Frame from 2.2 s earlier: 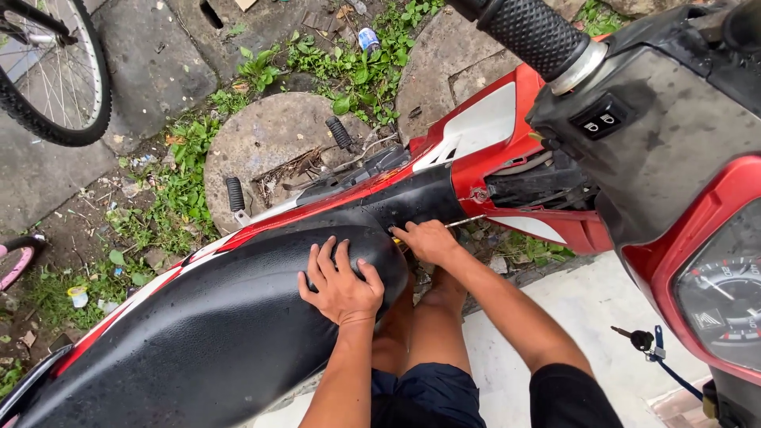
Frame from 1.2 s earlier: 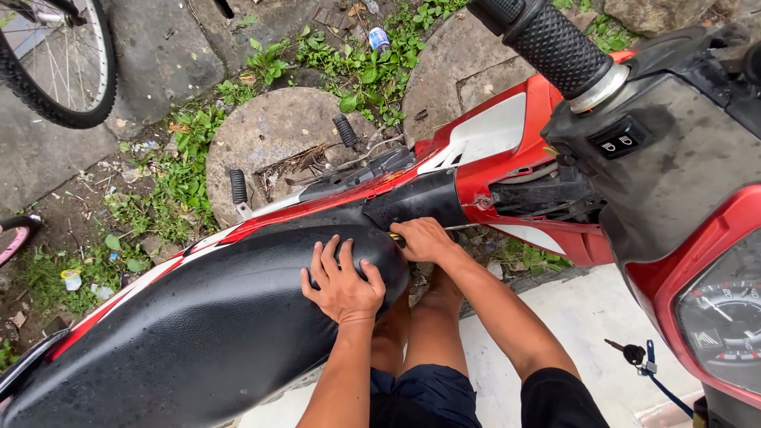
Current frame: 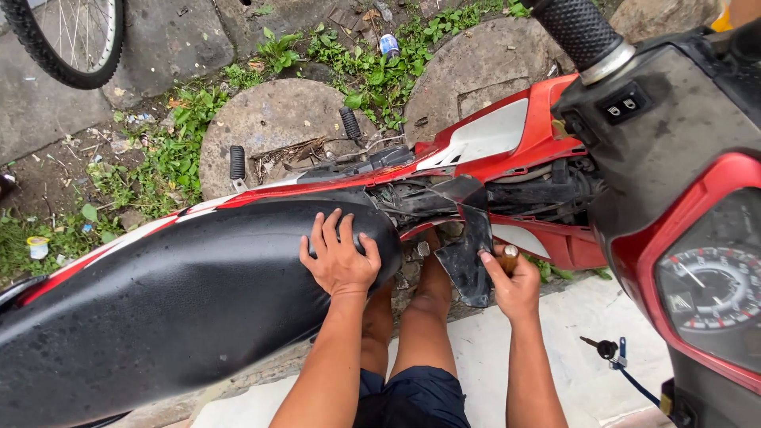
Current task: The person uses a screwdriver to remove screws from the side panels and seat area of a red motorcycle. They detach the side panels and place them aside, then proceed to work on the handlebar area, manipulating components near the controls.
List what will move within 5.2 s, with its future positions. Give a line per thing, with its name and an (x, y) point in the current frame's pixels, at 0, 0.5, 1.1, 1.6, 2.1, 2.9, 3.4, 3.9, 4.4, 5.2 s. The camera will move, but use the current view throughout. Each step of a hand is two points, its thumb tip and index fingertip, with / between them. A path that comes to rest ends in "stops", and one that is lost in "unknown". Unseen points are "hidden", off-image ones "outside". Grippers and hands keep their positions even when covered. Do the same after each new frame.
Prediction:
yellow-handled screwdriver: (508, 258) (544, 290) (533, 268) outside (479, 318) (492, 200) (536, 215) (530, 218) (497, 213) (497, 203)
curved black plastic center cover: (468, 235) (500, 273) (478, 233) (302, 415) outside (289, 397) outside (265, 403) (253, 424) (269, 392)
left hand: (359, 236)/(350, 217) (357, 236)/(350, 220) (372, 287)/(378, 257) (280, 416)/(291, 396) outside outside outside outside outside outside
right hand: (490, 257)/(491, 254) (514, 284)/(515, 283) (493, 266)/(497, 261) outside (429, 343)/(411, 302) (487, 220)/(484, 200) (533, 225)/(533, 225) (532, 232)/(527, 237) (491, 227)/(492, 226) (477, 214)/(481, 235)

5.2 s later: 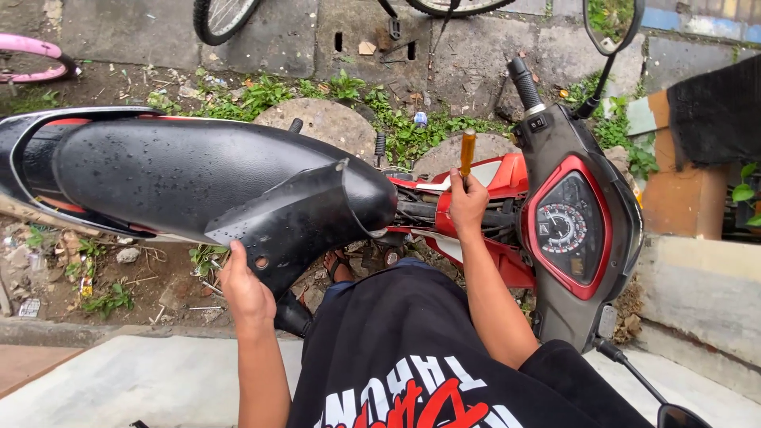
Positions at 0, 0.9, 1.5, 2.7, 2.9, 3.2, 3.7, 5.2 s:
yellow-handled screwdriver: (466, 170) (377, 199) (367, 198) (258, 247) (250, 250) (251, 249) (260, 248) (400, 289)
curved black plastic center cover: (291, 221) (311, 238) (305, 229) (241, 408) outside outside outside hidden
left hand: (232, 249)/(251, 246) (259, 271)/(269, 258) (260, 259)/(268, 248) outside outside outside outside (341, 237)/(341, 204)
right hand: (454, 172)/(451, 190) (367, 214)/(377, 216) (360, 214)/(362, 216) (263, 261)/(262, 262) (255, 264)/(255, 264) (256, 262)/(254, 262) (263, 263)/(265, 263) (389, 279)/(392, 294)

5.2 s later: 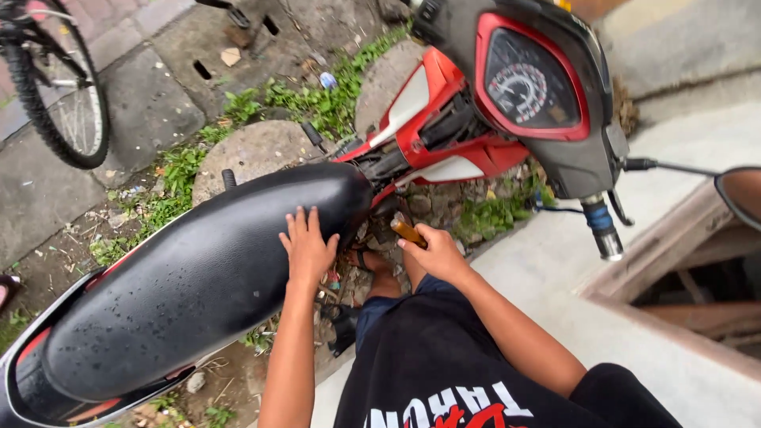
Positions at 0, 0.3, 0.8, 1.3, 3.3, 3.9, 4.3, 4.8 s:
yellow-handled screwdriver: (417, 240) (417, 232) (423, 200) (318, 230) (243, 255) (236, 260) (238, 265) (241, 266)
tapered black plastic side panel: (342, 327) (342, 327) (342, 327) (342, 327) (313, 382) outside outside outside
left hand: (336, 237)/(314, 211) (331, 237)/(310, 205) (332, 224)/(317, 199) (259, 326)/(256, 313) (309, 378)/(314, 379) outside outside outside
right hand: (402, 240)/(414, 249) (405, 239)/(410, 238) (416, 204)/(420, 197) (316, 238)/(326, 232) (250, 261)/(267, 255) (233, 275)/(254, 265) (236, 280)/(255, 271) (239, 280)/(258, 272)

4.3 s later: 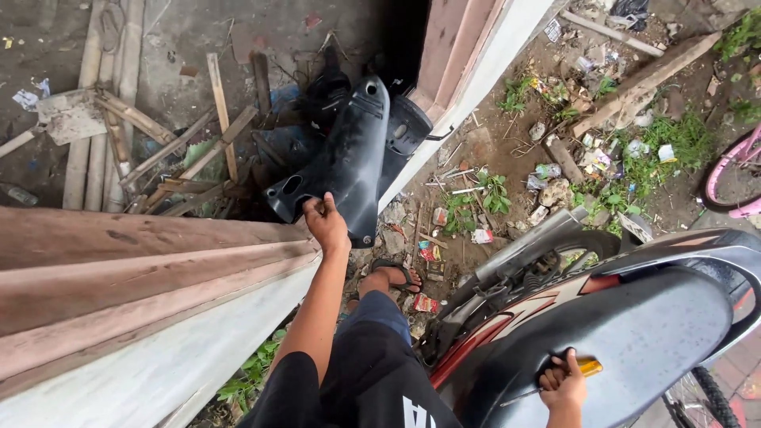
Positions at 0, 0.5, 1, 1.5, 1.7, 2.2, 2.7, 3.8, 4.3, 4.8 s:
yellow-handled screwdriver: (575, 372) (573, 373) (574, 374) (572, 373) (572, 375) (522, 378) outside outside outside outside
tapered black plastic side panel: (345, 164) (354, 177) (350, 183) (351, 170) (352, 166) (368, 169) hidden hidden hidden hidden
left hand: (325, 195)/(325, 202) (326, 200)/(326, 202) (326, 205)/(320, 206) (375, 205)/(362, 178) (374, 208)/(359, 178) (497, 270)/(501, 250) outside outside outside outside
right hand: (571, 349)/(556, 362) (569, 351)/(554, 363) (571, 351)/(554, 361) (571, 351)/(554, 362) (570, 351)/(553, 360) (511, 371)/(511, 384) outside outside outside outside

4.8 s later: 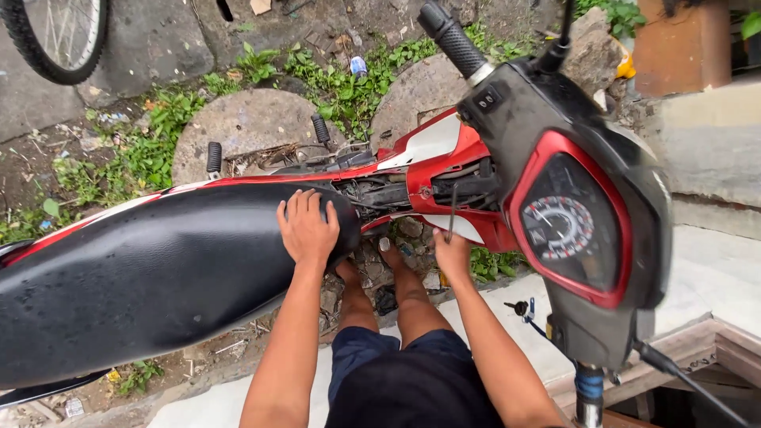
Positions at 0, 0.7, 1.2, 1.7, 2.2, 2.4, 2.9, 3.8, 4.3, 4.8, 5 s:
yellow-handled screwdriver: (449, 235) (434, 203) (436, 200) (436, 203) (436, 203) (435, 203) (436, 204) (440, 200) (441, 201) (440, 198) (435, 207)
left hand: (327, 202)/(319, 196) (323, 207)/(324, 192) (413, 179)/(424, 172) (419, 172)/(441, 169) (414, 168)/(433, 172) (410, 169)/(431, 173) (412, 174)/(435, 173) (409, 193)/(406, 171) (410, 198)/(408, 172) (410, 192)/(410, 169) (413, 189)/(408, 167)
right hand: (435, 231)/(436, 246) (429, 204)/(438, 202) (426, 200)/(436, 199) (428, 200)/(437, 198) (427, 202)/(436, 203) (427, 201)/(436, 204) (429, 199)/(437, 202) (429, 200)/(439, 203) (429, 201)/(439, 204) (428, 198)/(437, 200) (430, 201)/(436, 198)

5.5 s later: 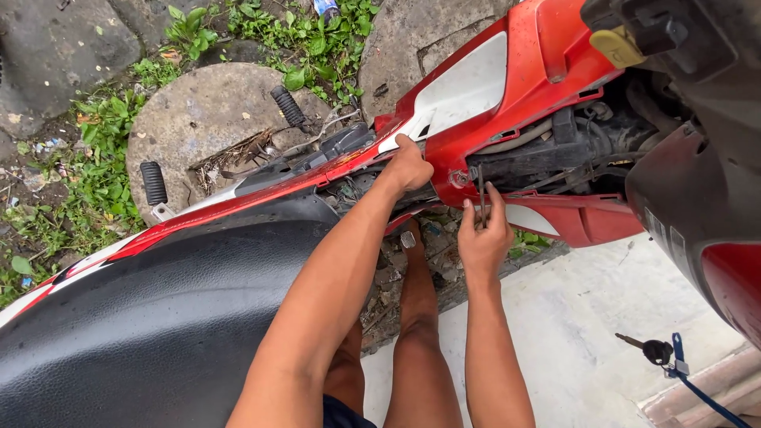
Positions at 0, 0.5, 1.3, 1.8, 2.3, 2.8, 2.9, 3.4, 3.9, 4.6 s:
yellow-handled screwdriver: (483, 212) (473, 202) (458, 234) (464, 246) (465, 282) (410, 329) (414, 330) (444, 310) (419, 295) (302, 239)
left hand: (428, 174)/(409, 151) (421, 176)/(408, 153) (437, 179)/(428, 123) (444, 175)/(430, 122) (432, 146)/(437, 130) (487, 145)/(484, 138) (496, 139)/(495, 134) (474, 178)/(475, 139) (278, 215)/(259, 171) (282, 185)/(275, 146)
right hand: (473, 203)/(487, 188) (460, 197)/(474, 190) (451, 234)/(464, 226) (462, 254)/(465, 244) (455, 294)/(465, 279) (406, 326)/(403, 314) (410, 326)/(406, 314) (440, 304)/(438, 290) (412, 297)/(420, 276) (302, 272)/(289, 236)

